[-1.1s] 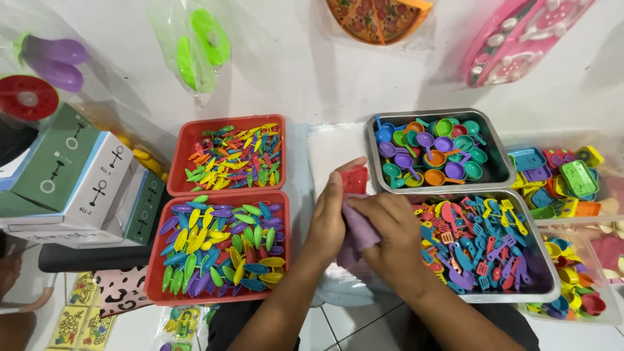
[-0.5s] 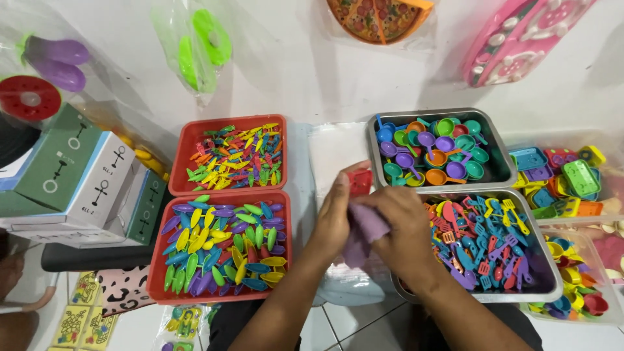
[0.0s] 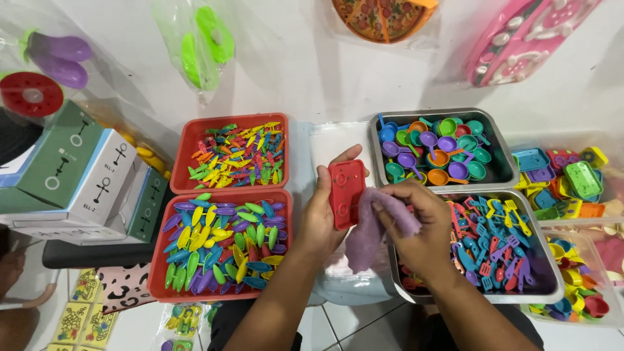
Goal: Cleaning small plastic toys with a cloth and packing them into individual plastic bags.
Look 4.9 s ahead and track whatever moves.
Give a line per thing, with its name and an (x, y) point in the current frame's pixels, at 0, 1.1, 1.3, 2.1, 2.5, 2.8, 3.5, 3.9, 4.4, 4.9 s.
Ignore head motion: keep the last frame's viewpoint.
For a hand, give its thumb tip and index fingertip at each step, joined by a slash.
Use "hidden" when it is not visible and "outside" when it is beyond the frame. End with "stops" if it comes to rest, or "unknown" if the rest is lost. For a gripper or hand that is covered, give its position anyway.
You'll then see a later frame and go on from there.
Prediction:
small red toy stove: (347, 194) (350, 191) (351, 190) (347, 194) (360, 203) (360, 205) (358, 200) (351, 196) (355, 190) (353, 188)
purple cloth: (373, 224) (384, 211) (373, 218) (376, 216) (383, 200) (384, 207) (383, 212) (384, 215) (366, 225) (364, 225)
left hand: (318, 168)/(355, 147) (324, 172)/(356, 145) (327, 174)/(359, 150) (322, 173)/(354, 157) (344, 179)/(372, 165) (345, 180)/(373, 164) (344, 178)/(369, 158) (333, 177)/(359, 153) (336, 177)/(372, 160) (335, 175)/(362, 157)
right hand: (375, 204)/(376, 196) (388, 214)/(373, 188) (361, 214)/(354, 196) (369, 214)/(364, 199) (378, 206)/(369, 179) (377, 210)/(370, 189) (386, 207)/(381, 184) (383, 218)/(380, 202) (354, 226)/(350, 210) (355, 226)/(346, 214)

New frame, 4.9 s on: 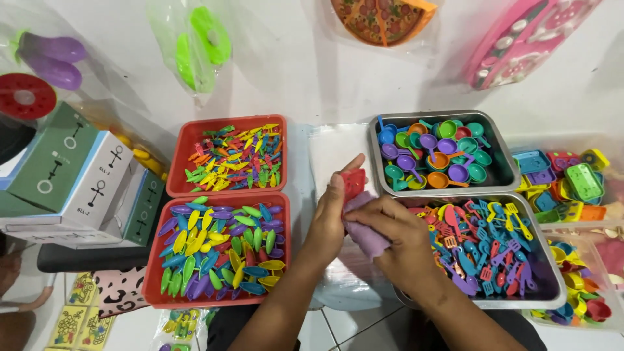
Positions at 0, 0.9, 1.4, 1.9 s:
purple cloth: (364, 229) (373, 223) (426, 181) (412, 195)
left hand: (333, 179)/(361, 160) (339, 178)/(370, 159) (375, 187)/(346, 157) (464, 232)/(419, 181)
right hand: (354, 230)/(345, 217) (363, 219)/(361, 201) (432, 172)/(437, 161) (475, 172)/(420, 172)

